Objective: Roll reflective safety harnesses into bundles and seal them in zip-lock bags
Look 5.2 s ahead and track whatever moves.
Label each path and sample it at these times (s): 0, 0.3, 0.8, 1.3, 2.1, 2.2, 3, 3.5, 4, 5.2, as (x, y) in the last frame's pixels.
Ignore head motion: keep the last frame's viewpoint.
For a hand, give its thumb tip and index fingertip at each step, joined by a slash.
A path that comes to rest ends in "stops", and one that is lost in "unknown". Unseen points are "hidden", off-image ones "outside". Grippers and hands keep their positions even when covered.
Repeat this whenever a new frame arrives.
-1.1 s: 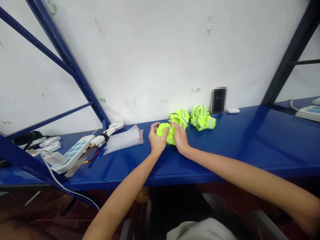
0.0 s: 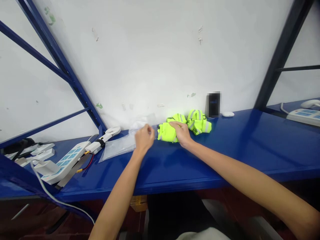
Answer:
neon yellow reflective harness: (167, 132) (170, 132) (170, 130) (170, 131) (170, 135) (170, 134) (168, 136) (169, 135) (165, 134) (163, 137)
clear zip-lock bag: (138, 128) (153, 134) (146, 129) (146, 125) (148, 130) (148, 131) (148, 135) (148, 134) (147, 132) (156, 134)
left hand: (150, 130)/(151, 132) (163, 137)/(165, 140) (164, 135)/(163, 135) (167, 139)/(167, 124) (166, 141)/(171, 127) (167, 141)/(172, 127) (168, 142)/(167, 128) (169, 142)/(168, 127) (168, 141)/(163, 126) (170, 142)/(168, 128)
right hand: (171, 123)/(168, 124) (173, 122)/(170, 123) (174, 122)/(171, 123) (174, 121)/(172, 124) (175, 123)/(168, 125) (175, 124)/(169, 126) (172, 128)/(173, 128) (171, 127)/(177, 127) (167, 130)/(170, 128) (166, 137)/(165, 137)

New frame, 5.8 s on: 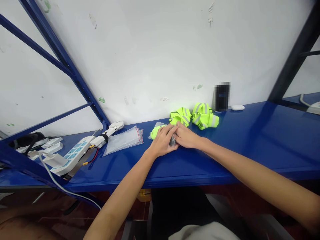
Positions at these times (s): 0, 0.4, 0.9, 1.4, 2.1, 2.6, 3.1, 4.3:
neon yellow reflective harness: (158, 132) (163, 136) (163, 160) (168, 159) (165, 154) (166, 155) stops
clear zip-lock bag: (161, 133) (167, 136) (164, 156) (167, 156) (164, 154) (165, 154) stops
left hand: (177, 144)/(179, 127) (151, 128)/(153, 125) (162, 127)/(164, 135) (164, 128)/(164, 134) (161, 131)/(164, 134) (162, 131)/(161, 134) (167, 131)/(167, 134) (171, 133)/(170, 137)
right hand: (174, 134)/(172, 137) (178, 138)/(178, 138) (170, 126)/(168, 133) (170, 131)/(172, 132) stops

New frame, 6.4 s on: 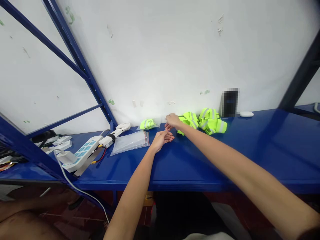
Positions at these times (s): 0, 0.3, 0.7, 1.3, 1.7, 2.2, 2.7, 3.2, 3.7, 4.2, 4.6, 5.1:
neon yellow reflective harness with black buckle: (187, 124) (187, 124) (186, 136) (181, 140) (180, 153) (180, 167) (184, 170) (183, 168) (187, 170) stops
left hand: (168, 129)/(171, 134) (169, 130)/(171, 133) (171, 133)/(173, 131) (170, 140)/(175, 131) (176, 139)/(172, 124) (164, 126)/(167, 131) (171, 132)/(168, 138) (166, 126)/(167, 129) (174, 133)/(172, 126) (176, 134)/(176, 129) (177, 135)/(177, 130) (177, 131)/(177, 128)

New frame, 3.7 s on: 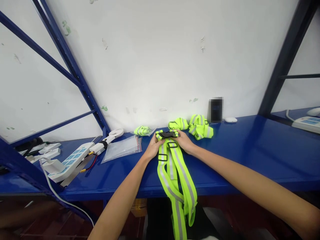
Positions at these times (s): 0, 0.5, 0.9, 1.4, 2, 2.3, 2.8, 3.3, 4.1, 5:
neon yellow reflective harness with black buckle: (175, 175) (177, 176) (176, 175) (175, 175) (172, 175) (172, 174) (171, 173) (170, 172) (170, 171) (174, 176)
left hand: (165, 140)/(164, 132) (167, 140)/(167, 135) (168, 141)/(168, 136) (168, 137)/(168, 134) (165, 138)/(163, 137) (166, 139)/(164, 137) (161, 134)/(163, 136) (165, 137)/(165, 135) (166, 137)/(164, 135) (167, 137)/(168, 139)
right hand: (170, 137)/(169, 132) (172, 138)/(170, 130) (173, 138)/(172, 129) (171, 137)/(169, 123) (168, 135)/(167, 126) (168, 138)/(166, 131) (168, 135)/(168, 132) (170, 135)/(173, 125) (171, 134)/(172, 126) (176, 132)/(175, 130)

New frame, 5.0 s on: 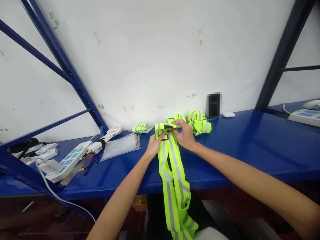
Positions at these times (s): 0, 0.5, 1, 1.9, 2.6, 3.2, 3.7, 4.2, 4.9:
left hand: (165, 133)/(167, 136) (166, 135)/(168, 134) (164, 132)/(167, 133) (162, 134)/(161, 131) (163, 137)/(163, 134) (167, 140)/(165, 135) (167, 144)/(166, 135) (168, 143)/(166, 136) (164, 135)/(166, 135)
right hand: (174, 128)/(173, 126) (177, 133)/(173, 132) (171, 136)/(168, 128) unknown

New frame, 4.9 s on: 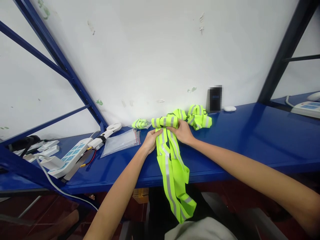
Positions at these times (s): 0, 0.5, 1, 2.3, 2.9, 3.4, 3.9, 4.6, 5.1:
neon yellow reflective harness with black buckle: (171, 162) (171, 161) (171, 163) (168, 163) (168, 161) (169, 157) (167, 151) (161, 152) (162, 151)
left hand: (164, 130)/(165, 130) (170, 136)/(167, 132) (169, 132)/(167, 135) (167, 135)/(165, 130) (164, 134)/(163, 130) (165, 134)/(166, 130) (168, 136)/(167, 132) (166, 136)/(166, 132) (159, 126)/(164, 126)
right hand: (168, 126)/(169, 123) (168, 127)/(170, 115) (172, 128)/(169, 118) (171, 132)/(163, 128) (168, 138)/(164, 125) (170, 132)/(167, 119) (171, 130)/(168, 117) (171, 130)/(166, 124) (172, 132)/(163, 125)

